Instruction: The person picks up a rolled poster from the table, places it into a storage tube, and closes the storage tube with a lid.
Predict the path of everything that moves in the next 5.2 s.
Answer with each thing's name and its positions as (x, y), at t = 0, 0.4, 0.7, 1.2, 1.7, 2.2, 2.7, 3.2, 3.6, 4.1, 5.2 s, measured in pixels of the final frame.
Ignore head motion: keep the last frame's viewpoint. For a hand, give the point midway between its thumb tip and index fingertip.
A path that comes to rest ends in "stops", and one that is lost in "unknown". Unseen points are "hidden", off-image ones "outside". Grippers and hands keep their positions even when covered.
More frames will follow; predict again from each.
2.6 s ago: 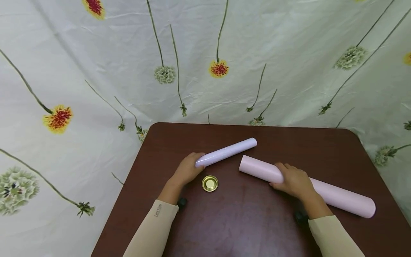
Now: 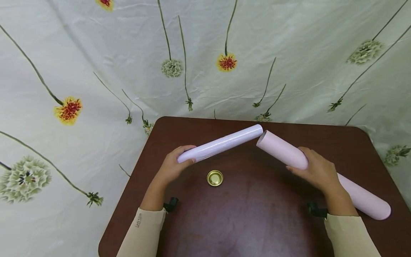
rolled white poster: (221, 145) (222, 148) (222, 150) (221, 151) (218, 149) (216, 149) (214, 149) (216, 151) (218, 151) (221, 153) (225, 155)
left hand: (187, 154) (187, 155) (188, 156) (187, 156) (181, 149) (177, 146) (174, 144) (175, 144) (176, 144) (179, 144) (185, 148)
right hand: (285, 158) (284, 158) (284, 158) (284, 161) (282, 163) (280, 164) (280, 164) (279, 165) stops

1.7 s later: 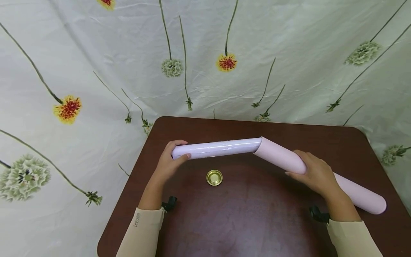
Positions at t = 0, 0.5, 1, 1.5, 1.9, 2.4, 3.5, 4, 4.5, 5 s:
rolled white poster: (218, 148) (216, 148) (214, 149) (215, 150) (218, 151) (221, 152) (225, 155) (226, 157) stops
pink storage tube: (319, 175) (317, 175) (318, 175) (317, 174) (318, 175) (316, 175) hidden (309, 173) stops
left hand: (181, 149) (176, 145) (174, 144) (175, 143) (176, 144) (178, 144) (185, 148) (188, 149) (189, 150) (192, 152)

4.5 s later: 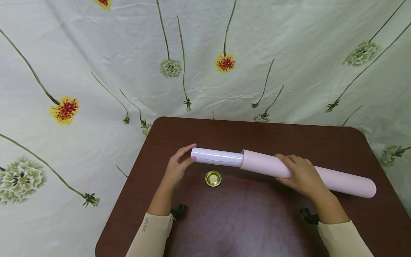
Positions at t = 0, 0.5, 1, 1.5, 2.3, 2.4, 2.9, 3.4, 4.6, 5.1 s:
rolled white poster: (225, 158) (225, 159) (224, 159) (223, 160) (221, 161) (221, 161) (219, 163) (219, 164) (221, 166) (222, 167)
pink storage tube: (307, 173) (305, 174) (304, 174) (302, 174) (296, 176) (296, 176) (293, 176) (291, 177) (288, 177) (287, 178)
left hand: (188, 151) (190, 153) (192, 154) (194, 155) (197, 157) (197, 157) (199, 158) (202, 160) (209, 164) (211, 165)
right hand: (268, 167) (267, 167) (265, 167) (264, 167) (259, 169) (259, 169) (256, 170) (254, 170) (251, 172) (250, 172)

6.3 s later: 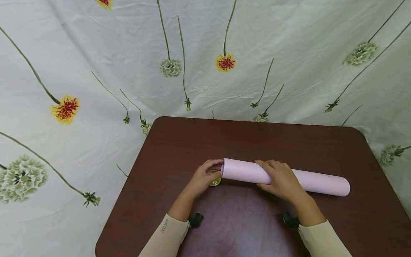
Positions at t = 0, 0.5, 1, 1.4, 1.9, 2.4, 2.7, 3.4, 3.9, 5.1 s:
round gold lid: (215, 180) (215, 180) (215, 180) (213, 177) (214, 179) (214, 172) (216, 165) (221, 164) (224, 164) (218, 167)
left hand: (215, 167) (215, 167) (213, 165) (211, 172) (210, 179) (211, 171) (211, 164) (214, 163) (216, 164) (224, 163)

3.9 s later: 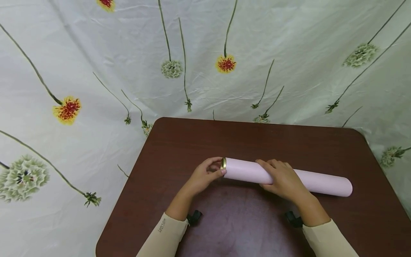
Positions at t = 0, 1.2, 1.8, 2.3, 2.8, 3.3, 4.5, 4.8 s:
pink storage tube: (287, 178) (281, 178) (280, 179) (280, 178) (280, 178) (268, 175) (249, 168) (248, 167)
round gold lid: (224, 165) (219, 167) (218, 167) (218, 167) (217, 168) (207, 163) hidden hidden
left hand: (216, 164) (225, 164) (224, 164) (223, 163) (223, 164) (212, 159) (190, 154) (189, 154)
right hand: (251, 172) (245, 174) (243, 174) (242, 174) (242, 175) (249, 170) (291, 168) (290, 168)

